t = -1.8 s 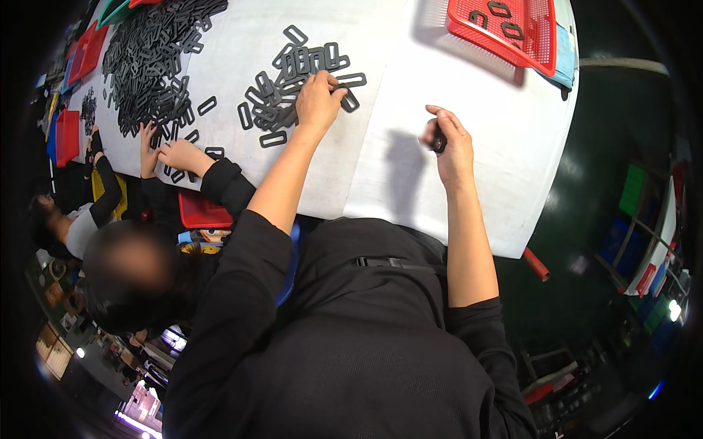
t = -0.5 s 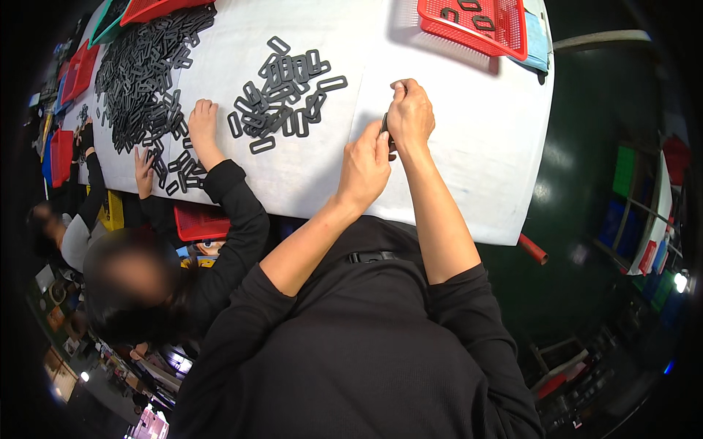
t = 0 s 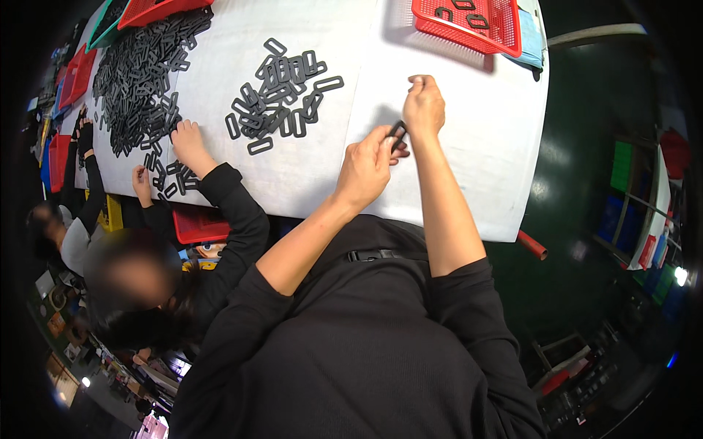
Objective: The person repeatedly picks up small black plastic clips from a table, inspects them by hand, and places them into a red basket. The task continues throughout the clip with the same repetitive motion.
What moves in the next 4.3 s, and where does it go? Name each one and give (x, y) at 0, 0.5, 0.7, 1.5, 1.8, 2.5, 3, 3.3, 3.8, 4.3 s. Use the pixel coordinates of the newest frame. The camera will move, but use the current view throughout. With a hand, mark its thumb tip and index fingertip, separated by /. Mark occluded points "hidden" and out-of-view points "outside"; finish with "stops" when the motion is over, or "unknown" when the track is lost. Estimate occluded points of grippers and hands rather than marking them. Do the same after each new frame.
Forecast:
black plastic clip: hidden (413, 81) (407, 86) (418, 84) (377, 108) hidden hidden hidden hidden hidden
black plastic clip: (395, 136) (398, 129) (393, 124) (390, 114) (369, 113) hidden hidden hidden hidden hidden
black plastic clip: (275, 46) (275, 46) (275, 46) (275, 46) (275, 46) (275, 46) (296, 35) (384, 83) (393, 123) (391, 140)
left hand: (393, 137)/(402, 135) (395, 135)/(401, 134) (393, 130)/(399, 127) (381, 112)/(391, 116) (369, 111)/(377, 115) outside (303, 48)/(291, 46) (376, 89)/(375, 93) (375, 113)/(386, 124) (390, 137)/(390, 138)
right hand: (420, 78)/(414, 79) (442, 56)/(422, 46) (439, 59)/(418, 48) (438, 58)/(416, 52) (383, 76)/(357, 80) (400, 103)/(386, 110) (396, 110)/(386, 115) (415, 72)/(399, 76) (415, 101)/(400, 103) (449, 69)/(418, 50)

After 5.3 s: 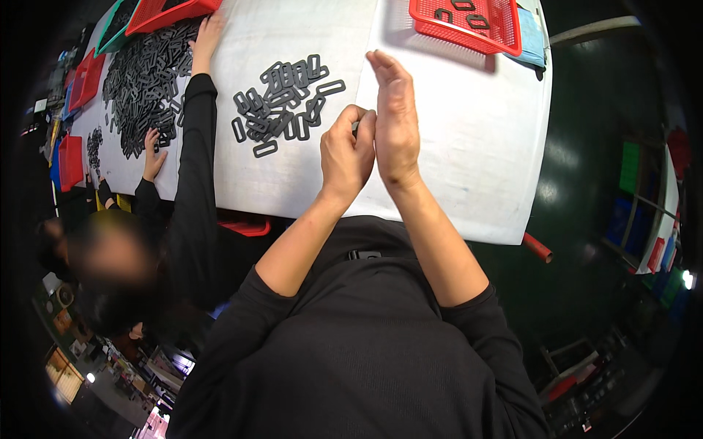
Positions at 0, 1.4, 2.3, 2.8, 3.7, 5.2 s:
black plastic clip: (356, 128) (374, 132) (396, 147) (403, 136) (409, 147) (402, 136)
black plastic clip: (331, 87) (331, 87) (331, 87) (331, 87) (334, 90) (364, 128)
left hand: (375, 120)/(375, 132) (367, 123)/(374, 132) (403, 155)/(410, 132) (400, 145)/(412, 129) (335, 94)/(328, 88) (350, 121)/(356, 117)
right hand: (407, 79)/(384, 51) (382, 63)/(375, 71) (425, 6)/(397, 3) (463, 14)/(447, 15) (406, 121)/(394, 123) (383, 125)/(379, 128)

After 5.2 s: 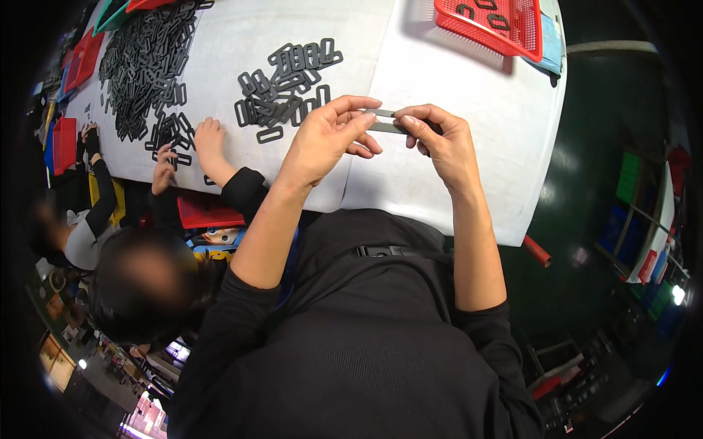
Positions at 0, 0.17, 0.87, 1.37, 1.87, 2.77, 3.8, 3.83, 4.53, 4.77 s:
black plastic clip: (428, 136) (429, 140) (418, 148) (413, 151) (401, 155) (372, 125) (409, 161) (406, 157) (443, 167) (448, 180)
black plastic clip: (386, 121) (386, 124) (378, 124) (376, 126) (374, 131) (371, 117) (408, 159) (404, 155) (441, 163) (447, 179)
left hand: (372, 113)/(376, 108) (373, 121)/(380, 111) (357, 112)/(368, 92) (356, 108)/(366, 90) (361, 107)/(366, 89) (351, 98)/(376, 105) (411, 144)/(408, 171) (407, 141)/(406, 168) (451, 154)/(446, 177) (455, 167)/(448, 183)
right hand: (405, 119)/(400, 122) (415, 111)/(403, 109) (425, 103)/(391, 116) (421, 104)/(385, 121) (400, 112)/(373, 127) (391, 80)/(385, 81) (441, 74)/(428, 85) (440, 76)/(426, 85) (475, 108)/(465, 101) (466, 107)/(462, 104)

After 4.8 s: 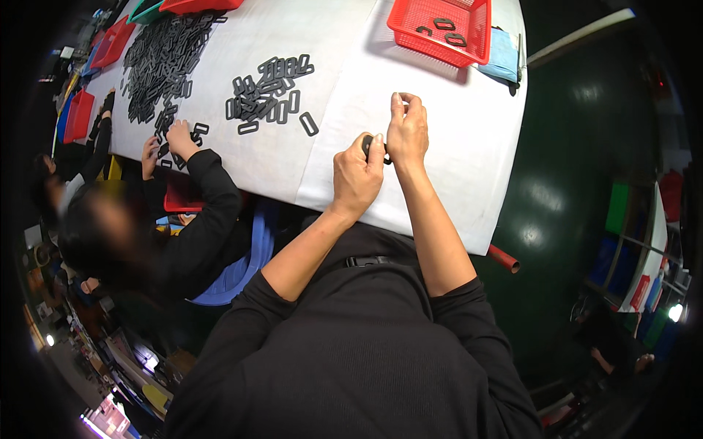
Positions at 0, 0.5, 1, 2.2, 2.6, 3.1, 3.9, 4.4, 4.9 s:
black plastic clip: (377, 151) (348, 117) (258, 24) hidden hidden hidden hidden hidden hidden
black plastic clip: (375, 148) (345, 114) (257, 22) hidden hidden hidden hidden hidden hidden
black plastic clip: (309, 124) (309, 124) (309, 124) (330, 125) (340, 133) (339, 130) (350, 152) (344, 141) (344, 133)
left hand: (380, 136)/(379, 157) (343, 101)/(343, 119) (252, 15)/(259, 16) (331, 128)/(325, 126) (336, 127)/(336, 130) (348, 129)/(352, 138) (357, 139)/(361, 151) (349, 130)/(355, 141) (346, 127)/(355, 138)
right hand: (398, 95)/(401, 99) (371, 72)/(367, 72) (336, 76)/(339, 77) (360, 118)/(349, 127) (368, 115)/(354, 130) (374, 76)/(361, 57) (378, 72)/(370, 45) (382, 75)/(369, 56) (361, 80)/(357, 70)

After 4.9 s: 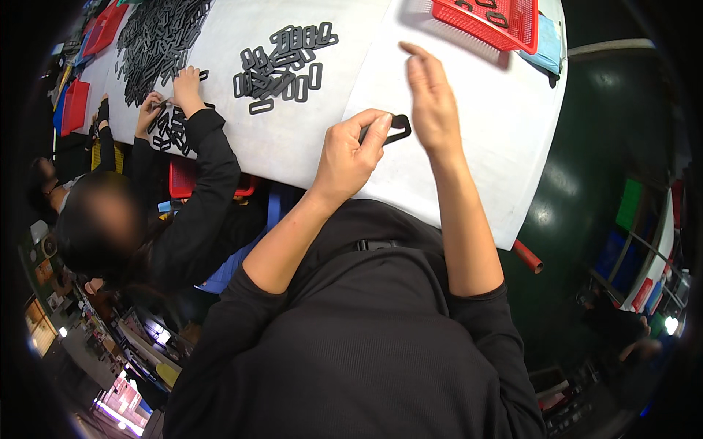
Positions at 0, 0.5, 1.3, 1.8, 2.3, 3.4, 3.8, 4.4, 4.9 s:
black plastic clip: (389, 130) (382, 137) (367, 122) (425, 118) (424, 114) (409, 135) (395, 117) (388, 127) (397, 130)
black plastic clip: (315, 76) (315, 76) (315, 76) (315, 76) (334, 82) (362, 106) (353, 107) (373, 112) (383, 114)
left hand: (389, 120)/(397, 131) (385, 124)/(392, 134) (351, 115)/(374, 119) (315, 92)/(313, 93) (340, 82)/(328, 79) (348, 101)/(355, 89) (346, 105)/(352, 91) (337, 95)/(349, 90) (332, 105)/(342, 101)
right hand: (410, 63)/(402, 48) (393, 72)/(393, 61) (408, 97)/(372, 99) (433, 93)/(415, 100) (457, 88)/(408, 95) (406, 108)/(391, 108) (383, 105)/(373, 99) (402, 98)/(372, 101) (408, 101)/(381, 102)

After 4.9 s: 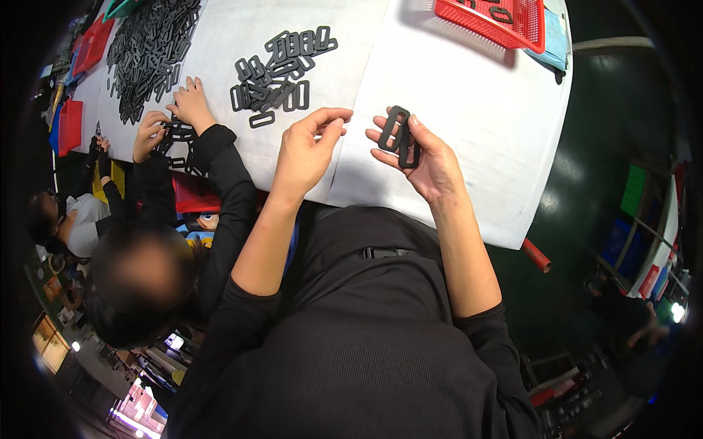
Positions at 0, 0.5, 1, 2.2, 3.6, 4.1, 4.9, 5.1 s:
black plastic clip: (409, 146) (411, 154) (413, 159) (415, 150) hidden hidden hidden hidden
black plastic clip: (393, 130) (409, 150) (412, 157) (412, 148) hidden hidden hidden hidden
black plastic clip: (302, 95) (301, 95) (361, 127) (388, 138) hidden hidden hidden hidden
left hand: (339, 121)/(349, 115) (311, 103)/(297, 95) (313, 103)/(313, 100) (385, 143)/(381, 131) (346, 84)/(350, 68) (359, 98)/(359, 73) (396, 121)/(404, 96) (392, 93)/(396, 71)
right hand: (418, 114)/(389, 114) (409, 123)/(394, 125) (406, 129)/(392, 127) (415, 118)/(400, 123) outside outside outside outside

